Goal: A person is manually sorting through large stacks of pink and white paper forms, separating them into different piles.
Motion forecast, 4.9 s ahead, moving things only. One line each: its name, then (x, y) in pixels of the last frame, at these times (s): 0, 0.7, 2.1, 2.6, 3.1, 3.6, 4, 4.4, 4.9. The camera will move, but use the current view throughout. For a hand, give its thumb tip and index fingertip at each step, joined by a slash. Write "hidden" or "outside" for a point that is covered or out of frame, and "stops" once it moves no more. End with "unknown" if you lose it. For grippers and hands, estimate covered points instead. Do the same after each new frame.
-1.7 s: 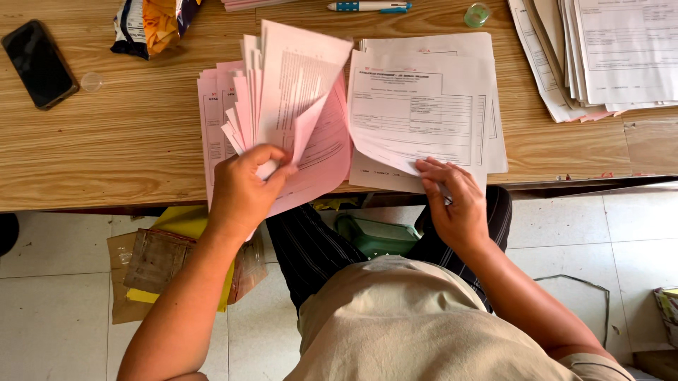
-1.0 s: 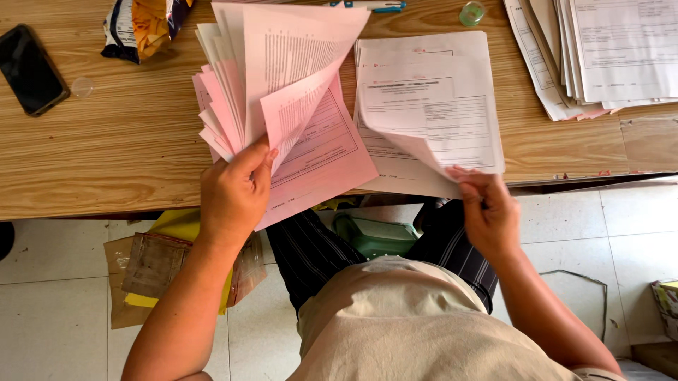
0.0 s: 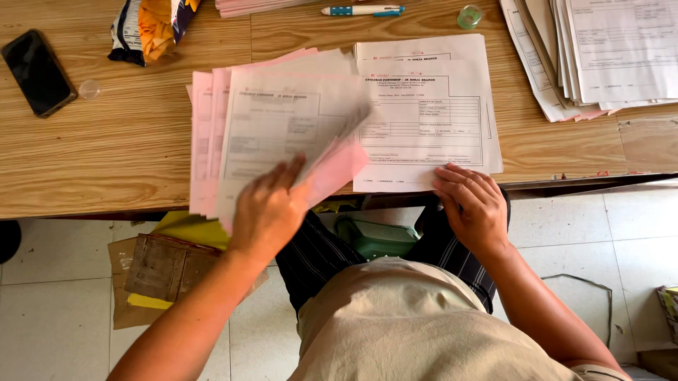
bundle of pink and white forms: (284, 132) (348, 137) (274, 90) (341, 113) (281, 135) (266, 95) (335, 133) (269, 119) (281, 124)
white paper form: hidden (450, 103) (413, 117) hidden hidden hidden hidden hidden hidden
white paper form: hidden hidden hidden (445, 106) (433, 125) (409, 113) hidden hidden hidden
white paper form: hidden hidden hidden hidden hidden hidden (452, 102) (433, 121) (426, 110)
left hand: (315, 196)/(311, 160) (355, 206)/(366, 187) (286, 162)/(289, 154) (319, 177)/(339, 161) (298, 201)/(301, 185) (282, 168)/(285, 159) (330, 190)/(349, 169) (281, 181)/(289, 166) (292, 198)/(282, 187)
right hand: (436, 186)/(435, 185) (396, 193)/(400, 191) (422, 182)/(421, 179) (418, 188)/(436, 152) (446, 190)/(444, 184) (419, 179)/(418, 175) (400, 188)/(412, 161) (448, 189)/(444, 174) (442, 175)/(437, 168)

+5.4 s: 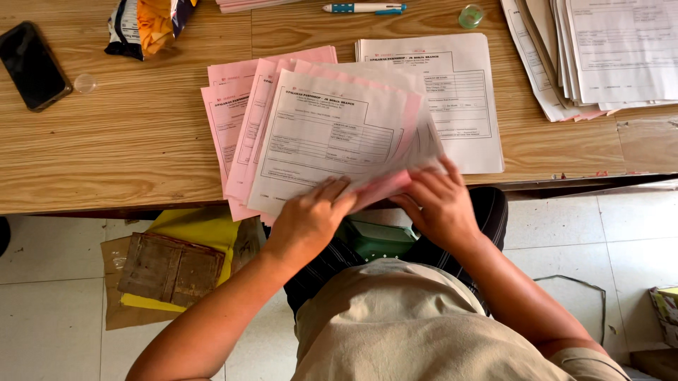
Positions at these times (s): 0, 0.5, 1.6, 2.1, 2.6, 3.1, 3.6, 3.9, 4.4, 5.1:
bundle of pink and white forms: (339, 140) (267, 126) (294, 116) (290, 107) (359, 141) (302, 125) (308, 107) (343, 115) (338, 81) (304, 116)
white paper form: (453, 104) (453, 104) (440, 112) (434, 112) hidden hidden hidden hidden hidden hidden
white paper form: hidden hidden hidden hidden (469, 103) (449, 123) (440, 120) (415, 144) hidden hidden
left hand: (352, 210)/(353, 191) (281, 184)/(286, 177) (301, 186)/(298, 175) (297, 169)/(292, 163) (369, 198)/(382, 187) (326, 196)/(324, 179) (316, 180)/(308, 169) (367, 191)/(364, 173) (313, 133)/(321, 124) (309, 190)/(302, 185)
right hand: (390, 195)/(395, 181) (436, 194)/(439, 172) (463, 176)/(458, 170) (443, 180)/(440, 174) (410, 199)/(424, 182) (456, 190)/(453, 183) (442, 184)/(438, 175) (395, 199)/(394, 195) (452, 339)/(428, 323) (432, 203)/(448, 155)

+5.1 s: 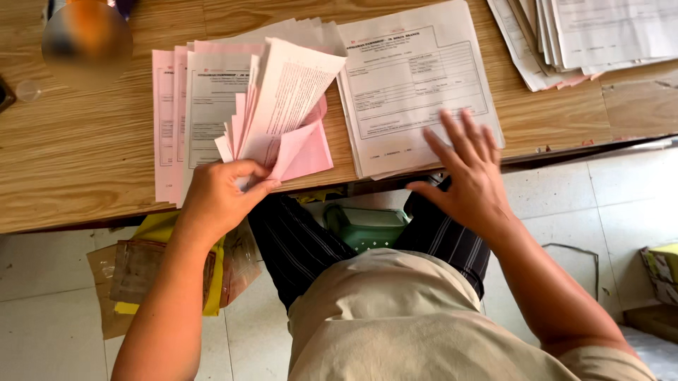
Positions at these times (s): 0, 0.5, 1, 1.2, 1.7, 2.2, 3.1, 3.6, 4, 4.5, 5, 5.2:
bundle of pink and white forms: (265, 106) (258, 101) (316, 122) (320, 97) (273, 122) (326, 124) (257, 118) (254, 110) (310, 130) (203, 75) (243, 109) (281, 88)
white paper form: (418, 90) (406, 102) hidden hidden hidden hidden hidden hidden hidden hidden hidden hidden
white paper form: hidden hidden (443, 84) (443, 84) (428, 104) hidden hidden hidden hidden hidden hidden hidden
white paper form: hidden hidden hidden hidden hidden (438, 86) (416, 99) (403, 104) hidden hidden hidden hidden
white paper form: hidden hidden hidden hidden hidden hidden hidden hidden (420, 92) (420, 92) (406, 111) (356, 134)
left hand: (278, 185)/(272, 180) (278, 186)/(262, 178) (342, 204)/(351, 173) (301, 171)/(328, 151) (299, 197)/(301, 177) (337, 189)/(361, 171) (283, 195)/(277, 191) (276, 190)/(264, 178) (335, 213)/(340, 184) (221, 145)/(232, 143) (248, 180)/(263, 167) (285, 165)/(305, 144)
right hand: (409, 189)/(422, 136) (438, 168)/(431, 156) (375, 191)/(379, 182) (403, 173)/(420, 132) (434, 176)/(426, 162) (383, 191)/(386, 185) (432, 176)/(430, 161) (410, 173)/(407, 164) (362, 197)/(365, 193) (417, 184)/(425, 148) (413, 176)/(407, 166) (376, 189)/(370, 186)

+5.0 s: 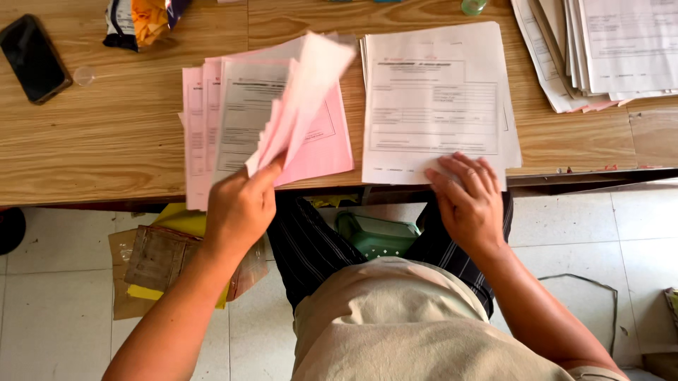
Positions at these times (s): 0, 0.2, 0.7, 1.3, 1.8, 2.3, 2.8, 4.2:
bundle of pink and white forms: (275, 108) (313, 90) (332, 54) (276, 119) (282, 94) (344, 128) (289, 103) (321, 70)
white paper form: (432, 114) (385, 132) hidden hidden hidden hidden hidden hidden
white paper form: hidden hidden hidden hidden hidden (467, 96) (439, 107) hidden
left hand: (273, 174)/(288, 163) (310, 162)/(330, 144) (291, 135)/(325, 111) (286, 188)/(286, 183) (283, 165)/(276, 164) (356, 202)/(354, 187) (295, 161)/(297, 157) (292, 147)/(318, 131)
right hand: (430, 184)/(425, 174) (394, 193)/(388, 190) (320, 204)/(312, 185) (359, 201)/(357, 172) (444, 183)/(441, 176) (394, 193)/(399, 183) (447, 183)/(446, 172) (422, 190)/(432, 164)

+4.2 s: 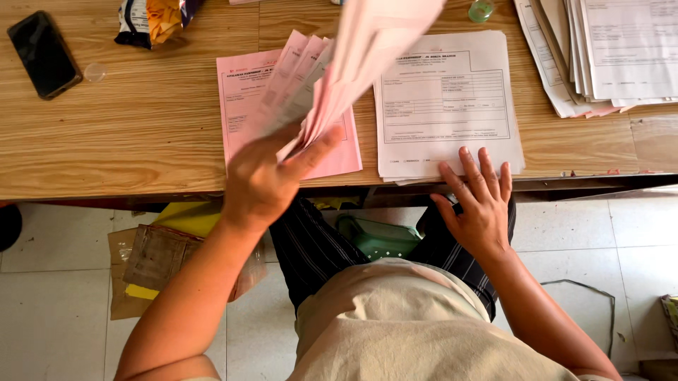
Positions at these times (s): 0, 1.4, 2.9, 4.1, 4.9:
bundle of pink and white forms: (344, 69) (345, 86) (326, 118) (315, 110) (439, 100)
white paper form: hidden (445, 105) (396, 136) hidden hidden
left hand: (311, 143)/(338, 128) (308, 154)/(344, 136) (339, 194)/(342, 173) (328, 143)/(330, 85) (334, 93)/(285, 51)
right hand: (432, 192)/(442, 166) (426, 188)/(446, 158) (374, 188)/(372, 186) (392, 172)/(406, 126) (480, 148)/(477, 131)

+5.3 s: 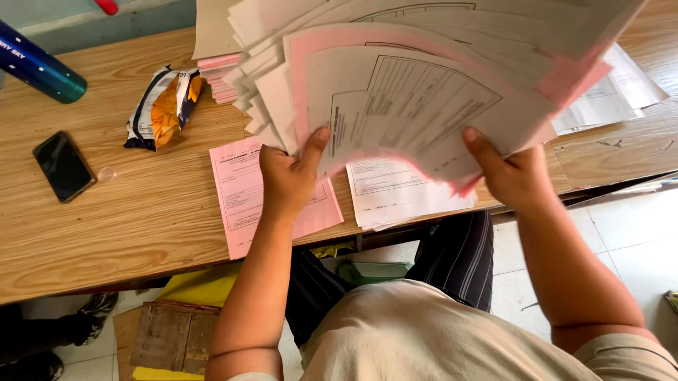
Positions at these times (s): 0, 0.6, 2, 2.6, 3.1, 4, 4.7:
bundle of pink and white forms: (418, 85) (423, 111) (390, 100) (414, 92) (427, 97) (390, 97) (425, 90)
left hand: (332, 140)/(313, 133) (337, 154)/(327, 131) (367, 151)/(355, 107) (338, 141)/(325, 104) (357, 147)/(359, 104) (369, 154)/(362, 112) (347, 148)/(323, 108)
right hand: (464, 130)/(465, 115) (453, 141)/(443, 146) (408, 159)/(402, 153) (450, 122)/(449, 114) (431, 149)/(422, 148) (411, 158)/(410, 156) (463, 127)/(466, 108)

